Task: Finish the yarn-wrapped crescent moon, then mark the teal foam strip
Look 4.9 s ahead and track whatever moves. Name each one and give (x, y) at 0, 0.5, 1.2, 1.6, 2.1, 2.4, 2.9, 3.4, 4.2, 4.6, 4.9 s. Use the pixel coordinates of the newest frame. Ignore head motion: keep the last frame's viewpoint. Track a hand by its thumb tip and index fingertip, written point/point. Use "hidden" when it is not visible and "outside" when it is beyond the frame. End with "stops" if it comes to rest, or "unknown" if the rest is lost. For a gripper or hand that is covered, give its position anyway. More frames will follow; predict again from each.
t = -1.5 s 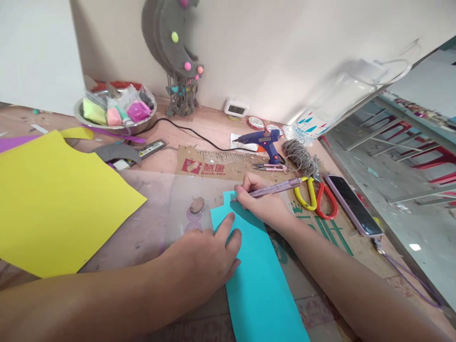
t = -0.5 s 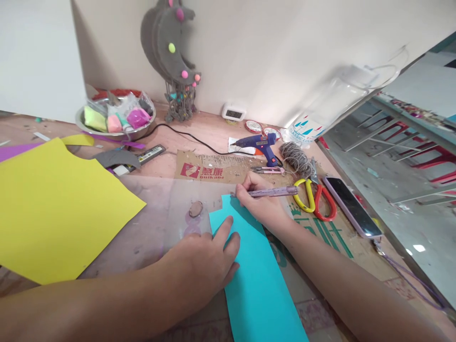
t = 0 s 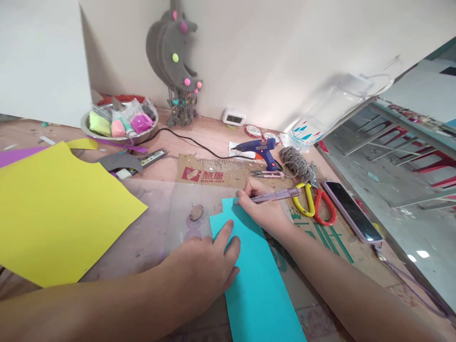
purple mechanical pencil: (271, 197) (279, 191) (277, 194) (276, 194) (273, 195) (276, 193) (277, 192) (277, 193) (294, 183) (297, 188) (295, 197)
teal foam strip: (256, 274) (256, 273) (257, 277) (257, 278) (257, 278) (257, 278) (257, 278) (257, 279) (258, 279) (259, 283) (259, 285)
left hand: (235, 264)/(236, 241) (233, 264)/(236, 240) (234, 263)/(236, 241) (234, 264)/(236, 242) (234, 264)/(235, 241) (233, 263)/(235, 241) (234, 263)/(234, 241) (234, 264)/(235, 241) (232, 263)/(234, 241) (229, 262)/(231, 242) (227, 268)/(230, 244)
right hand: (240, 192)/(250, 199) (245, 183)/(249, 193) (245, 189)/(257, 195) (245, 189)/(256, 196) (240, 192)/(252, 198) (245, 194)/(257, 199) (245, 188)/(256, 195) (249, 188)/(260, 195) (263, 172)/(270, 182) (262, 178)/(259, 186) (258, 184)/(264, 189)

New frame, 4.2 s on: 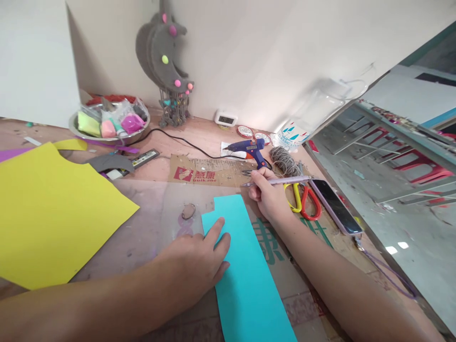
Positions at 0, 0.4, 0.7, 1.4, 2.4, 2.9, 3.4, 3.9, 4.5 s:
purple mechanical pencil: (281, 181) (282, 186) (281, 194) (255, 210) (252, 209) (252, 209) (257, 207) (255, 208) (259, 212)
teal foam strip: (247, 272) (248, 276) (248, 277) (254, 281) (250, 280) stops
left hand: (222, 258)/(225, 238) (220, 257)/(222, 238) (218, 263)/(222, 240) (230, 271)/(224, 238) (226, 264)/(223, 237) stops
right hand: (251, 171)/(259, 181) (251, 176)/(248, 184) (247, 183)/(253, 187) (222, 200)/(234, 204) (223, 200)/(233, 207) (222, 204)/(233, 210) (225, 199)/(237, 206) (225, 198)/(236, 207) (227, 204)/(238, 212)

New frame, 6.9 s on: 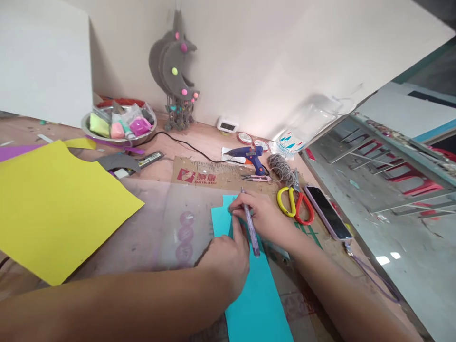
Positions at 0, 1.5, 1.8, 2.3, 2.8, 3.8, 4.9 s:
purple mechanical pencil: (250, 225) (238, 207) (245, 217) (241, 212) (235, 208) (266, 202) (260, 199)
small round grey-brown eraser: (232, 210) hidden hidden hidden hidden (223, 181) (223, 181)
left hand: (237, 253)/(241, 232) (230, 249)/(241, 224) (231, 250)/(241, 224) (230, 249)/(241, 224) (231, 248)/(241, 224) (245, 263)/(245, 236) (242, 262)/(244, 238)
right hand: (237, 210)/(235, 213) (235, 193)/(231, 195) (236, 200)/(233, 201) (232, 195)/(230, 197) (224, 193)/(221, 195) (234, 191)/(240, 194) (233, 194)/(243, 200)

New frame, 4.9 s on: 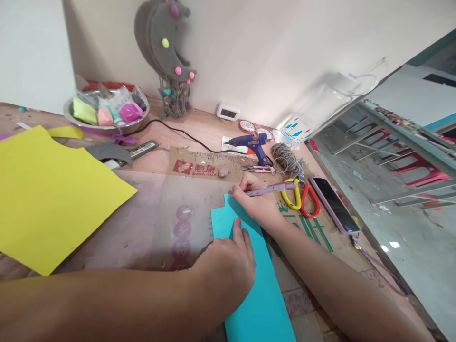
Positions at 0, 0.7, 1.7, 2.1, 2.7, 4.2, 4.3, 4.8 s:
purple mechanical pencil: (264, 191) (263, 191) (270, 188) (264, 190) (264, 191) (266, 193) (266, 193) (292, 179)
left hand: (243, 257)/(246, 232) (244, 258)/(245, 230) (256, 262)/(260, 222) (245, 260)/(245, 231) (243, 258)/(245, 230) (246, 258)/(245, 231) (246, 258)/(245, 231) (252, 265)/(245, 227)
right hand: (234, 185)/(245, 192) (233, 185)/(243, 192) (236, 186)/(248, 192) (233, 187)/(245, 193) (233, 186)/(244, 193) (235, 190)/(246, 196) (233, 192)/(245, 198) (258, 166)/(260, 179)

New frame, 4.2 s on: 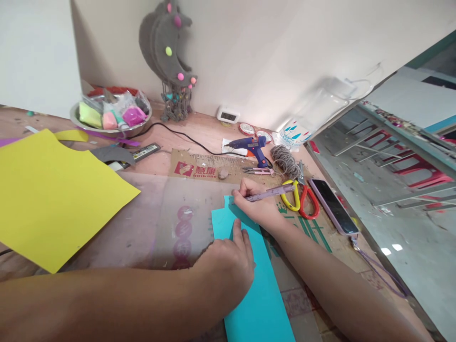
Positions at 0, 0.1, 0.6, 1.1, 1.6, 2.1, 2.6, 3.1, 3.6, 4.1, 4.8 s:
purple mechanical pencil: (265, 195) (265, 195) (290, 180) (292, 202) (230, 191) (268, 204) (251, 225) (249, 219) (252, 218) (254, 222) (249, 217)
small round grey-brown eraser: (223, 174) (223, 174) (223, 174) (223, 174) (223, 176) (240, 188) hidden hidden hidden hidden hidden
left hand: (245, 258)/(245, 232) (245, 259)/(245, 231) (252, 265)/(244, 228) (251, 265)/(243, 234) (252, 264)/(246, 230) (253, 266)/(248, 227) (251, 262)/(247, 226) (251, 265)/(248, 228) (252, 265)/(247, 227) (253, 269)/(248, 232) (252, 265)/(248, 228)
right hand: (234, 192)/(246, 198) (233, 193)/(245, 199) (257, 168)/(259, 181) (262, 182)/(255, 190) (223, 176)/(219, 176) (240, 188)/(241, 183) (238, 201)/(231, 200) (238, 195)/(234, 198) stops

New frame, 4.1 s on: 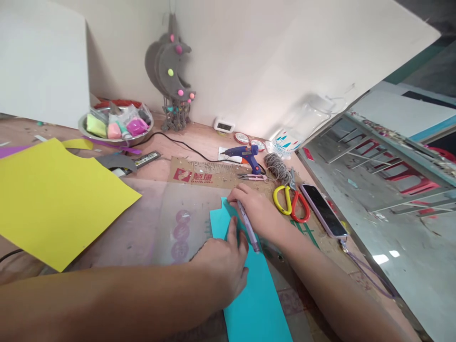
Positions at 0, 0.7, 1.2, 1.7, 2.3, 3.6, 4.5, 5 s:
purple mechanical pencil: (247, 224) (242, 219) (249, 200) (267, 194) (257, 193) (258, 195) (258, 197) (272, 191)
small round grey-brown eraser: hidden hidden (233, 181) (225, 176) stops
teal foam strip: (252, 276) (251, 275) (252, 274) (251, 271) stops
right hand: (231, 199)/(229, 203) (230, 198)/(228, 200) (238, 182)/(237, 177) (239, 183)/(238, 187) (229, 188)/(239, 194) (232, 187)/(240, 194) (229, 193)/(239, 199) (246, 176)/(242, 180)

